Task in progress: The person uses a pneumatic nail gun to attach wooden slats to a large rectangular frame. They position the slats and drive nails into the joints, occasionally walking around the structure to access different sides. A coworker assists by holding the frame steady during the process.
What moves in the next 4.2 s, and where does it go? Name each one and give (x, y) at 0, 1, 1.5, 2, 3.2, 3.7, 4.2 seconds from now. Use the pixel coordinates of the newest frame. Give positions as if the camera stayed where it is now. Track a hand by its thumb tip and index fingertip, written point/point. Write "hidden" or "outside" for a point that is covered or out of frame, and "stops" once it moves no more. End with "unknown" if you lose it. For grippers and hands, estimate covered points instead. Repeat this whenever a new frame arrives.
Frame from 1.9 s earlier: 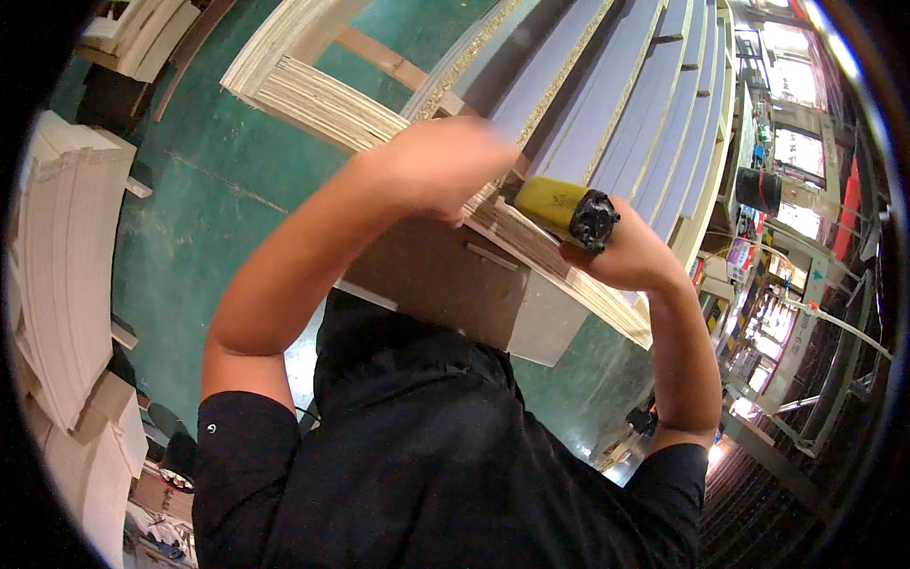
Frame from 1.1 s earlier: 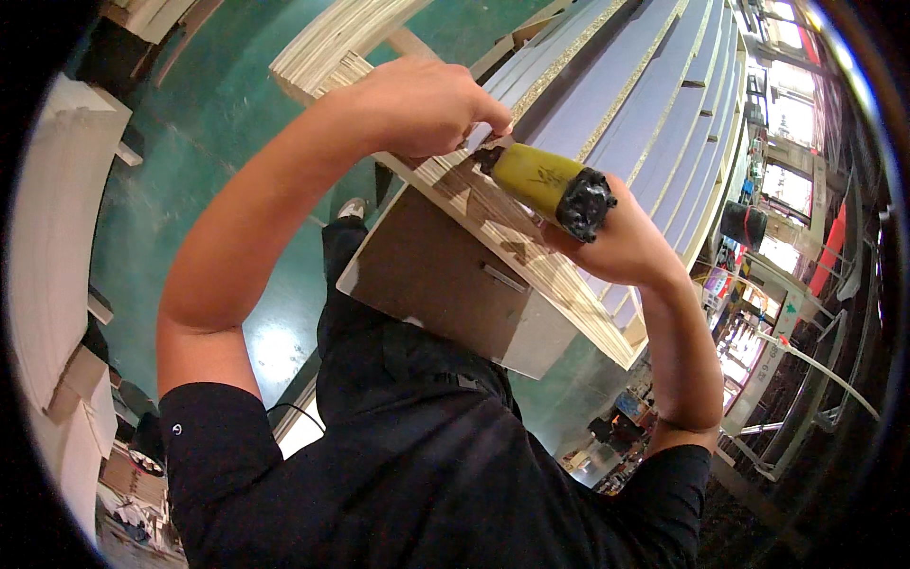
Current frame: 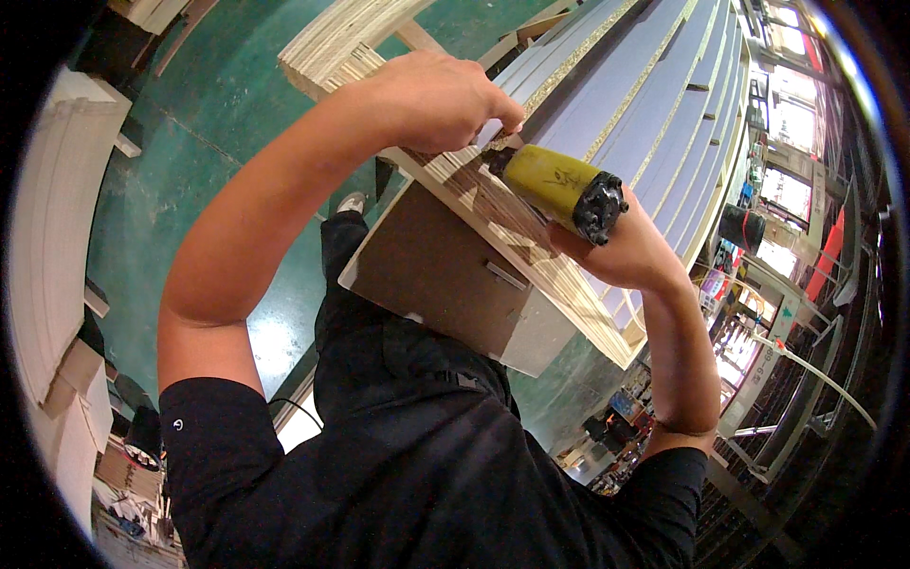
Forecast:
yellow pneumatic nail gun: (563, 191) (610, 393) (532, 408) (573, 377) (727, 188) (746, 128) (727, 128)
left hand: (473, 127)/(497, 125) (443, 139)/(459, 105) (482, 156)/(482, 133) (645, 316)/(648, 311) (705, 144)/(709, 128) (689, 141)/(689, 131) (693, 138)/(693, 132)
right hand: (556, 233)/(551, 205) (599, 414)/(605, 391) (525, 406)/(527, 404) (570, 375)/(570, 377) (728, 197)/(727, 188) (751, 138)/(745, 121) (733, 136)/(723, 127)

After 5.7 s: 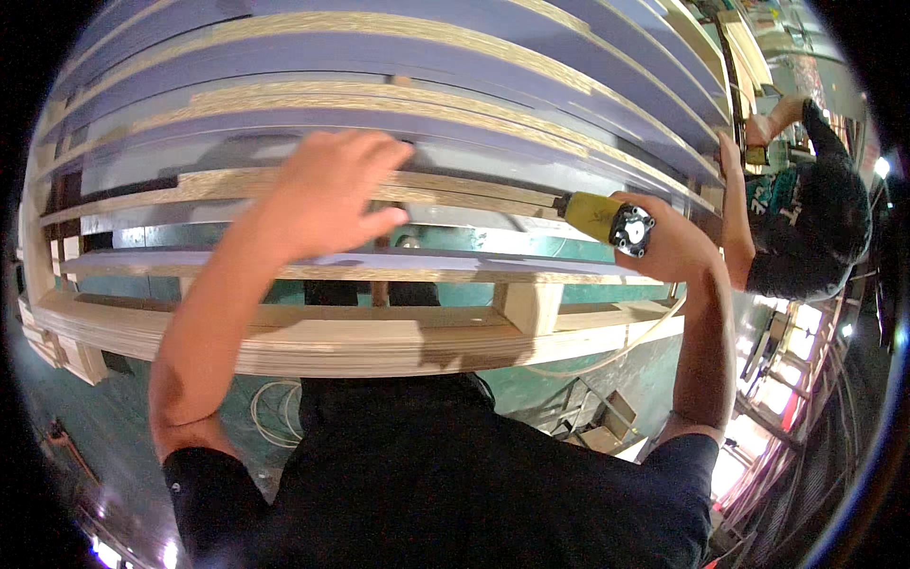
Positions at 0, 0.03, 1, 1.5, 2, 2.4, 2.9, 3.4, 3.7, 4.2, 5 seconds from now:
yellow pneumatic nail gun: (606, 220) (615, 221) (598, 223) (608, 229) (628, 182) (458, 97) (283, 62) (286, 62) (375, 64) (602, 141) (601, 145)
left hand: (391, 214)/(400, 148) (424, 214)/(433, 153) (509, 219)/(507, 199) (509, 217)/(507, 199) (500, 211)/(495, 185) (243, 119)/(247, 77) (250, 117)/(251, 90) (250, 120)/(251, 89) (244, 121)/(243, 90) (455, 146)/(455, 99) (501, 147)/(506, 120)
right hand: (619, 259)/(610, 206) (625, 258)/(616, 205) (612, 261)/(594, 204) (621, 264)/(603, 208) (636, 226)/(625, 184) (479, 146)/(467, 90) (289, 94)/(308, 59) (295, 92)/(306, 61) (396, 101)/(394, 74) (610, 175)/(604, 156) (619, 179)/(610, 155)

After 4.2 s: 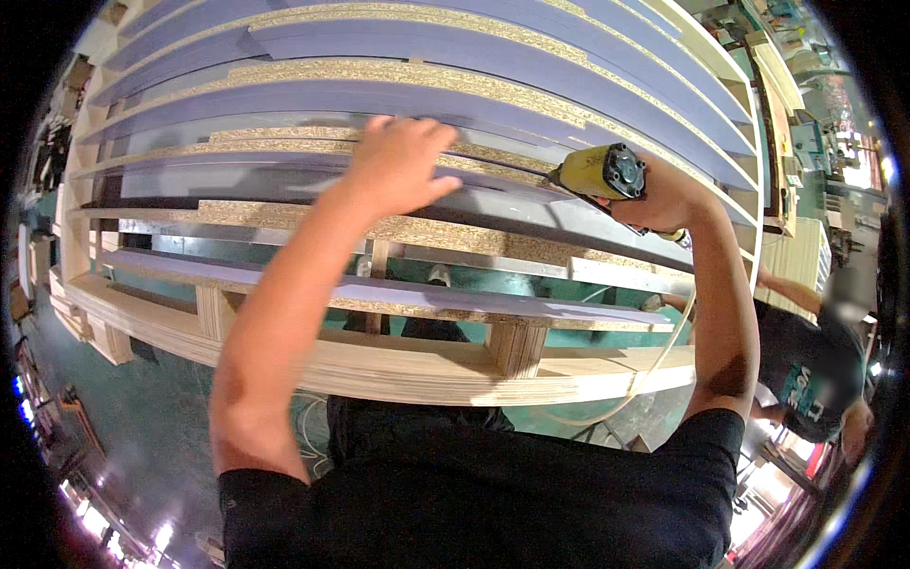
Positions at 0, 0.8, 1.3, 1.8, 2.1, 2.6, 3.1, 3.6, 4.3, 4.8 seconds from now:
yellow pneumatic nail gun: (601, 174) (602, 178) (600, 177) (607, 178) (610, 177) (630, 186) (424, 135) (279, 114) (285, 105) (296, 106)
left hand: (448, 182)/(450, 135) (498, 183)/(504, 155) (498, 185)/(499, 159) (497, 185)/(498, 156) (497, 183)/(497, 157) (386, 159)/(393, 106) (258, 154)/(254, 131) stops
right hand: (610, 211)/(605, 191) (620, 216)/(613, 189) (617, 216)/(608, 183) (626, 219)/(618, 194) (627, 214)/(618, 186) (626, 232)/(621, 191) (420, 192)/(435, 137) (276, 154)/(304, 114) (285, 138)/(298, 114) (298, 135)/(305, 115)

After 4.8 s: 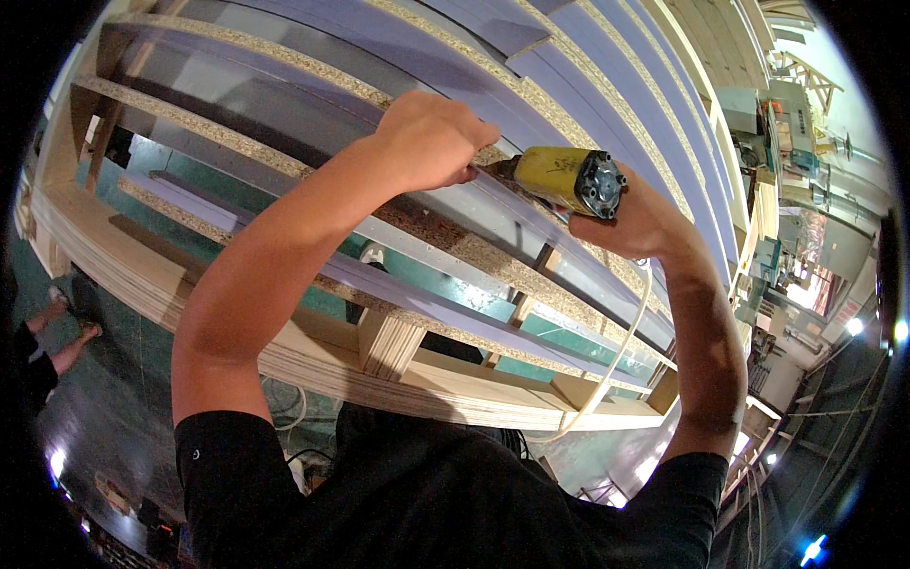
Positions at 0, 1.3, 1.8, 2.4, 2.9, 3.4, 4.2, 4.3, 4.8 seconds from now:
yellow pneumatic nail gun: (569, 181) (587, 100) (586, 95) (645, 171) (692, 263) (681, 250) (682, 255) (683, 256) (706, 252)
left hand: (467, 170)/(471, 141) (503, 103)/(513, 86) (504, 107)/(518, 82) (490, 99)/(503, 68) (613, 226)/(628, 192) (620, 228)/(628, 214) (624, 232)/(633, 216) (624, 231)/(633, 216) (627, 238)/(632, 213)
right hand: (575, 222)/(562, 188) (590, 138)/(581, 108) (588, 136)/(581, 108) (643, 207)/(641, 191) (690, 287)/(690, 273) (681, 275)/(678, 260) (680, 281)/(680, 255) (679, 282)/(680, 256) (700, 273)/(698, 260)

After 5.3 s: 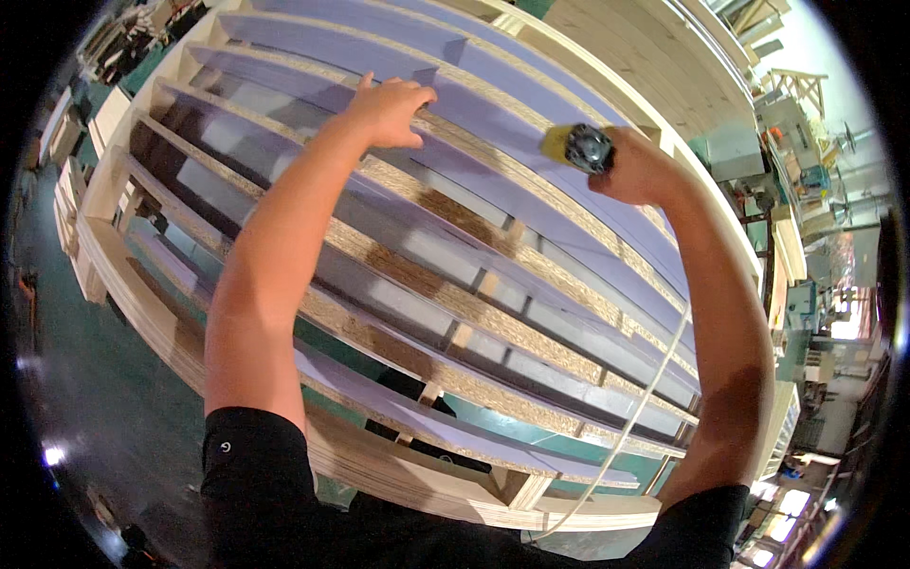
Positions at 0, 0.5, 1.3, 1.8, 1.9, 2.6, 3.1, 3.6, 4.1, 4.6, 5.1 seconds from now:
yellow pneumatic nail gun: (579, 148) (453, 92) (465, 94) (593, 179) (632, 214) (667, 271) (674, 271) (674, 271) (675, 274) (694, 237) (562, 66)
left hand: (419, 135)/(431, 104) (417, 131)/(432, 113) (415, 133)/(430, 109) (406, 139)/(414, 108) (428, 143)/(434, 112) (605, 261)/(611, 246) (607, 261)/(615, 246) (605, 262)/(614, 248) (603, 263)/(615, 246) (614, 265)/(622, 241) (440, 97)/(453, 66)
right hand: (592, 184)/(589, 157) (463, 127)/(462, 114) (474, 129)/(473, 122) (602, 215)/(601, 207) (637, 245)/(639, 239) (671, 303)/(670, 284) (675, 301)/(669, 283) (674, 299)/(669, 281) (676, 303)/(670, 289) (704, 263)/(702, 254) (577, 98)/(573, 78)

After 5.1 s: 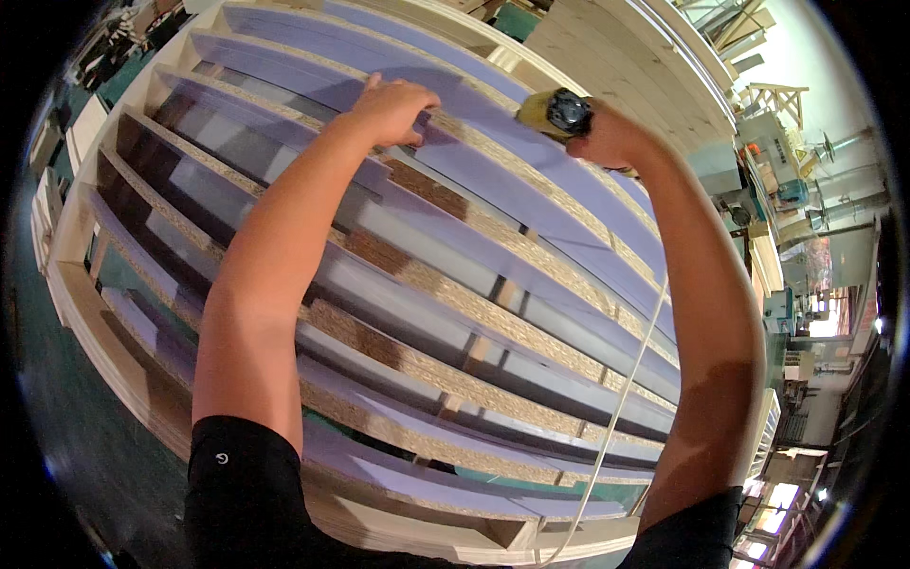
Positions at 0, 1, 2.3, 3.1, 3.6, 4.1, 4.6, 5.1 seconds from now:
yellow pneumatic nail gun: (556, 114) (492, 94) (488, 95) (644, 240) (658, 263) (659, 262) (663, 265) (669, 303)
left hand: (422, 141)/(436, 106) (441, 141)/(448, 108) (437, 142)/(438, 107) (529, 221)/(548, 184) (580, 242)/(591, 230) (574, 240)/(592, 227) stops
right hand: (570, 151)/(566, 126) (502, 130)/(507, 128) (496, 131)/(499, 133) (651, 275)/(654, 274) (662, 296)/(657, 288) (662, 299)/(658, 289) (662, 299)/(664, 298) (666, 337)/(668, 331)

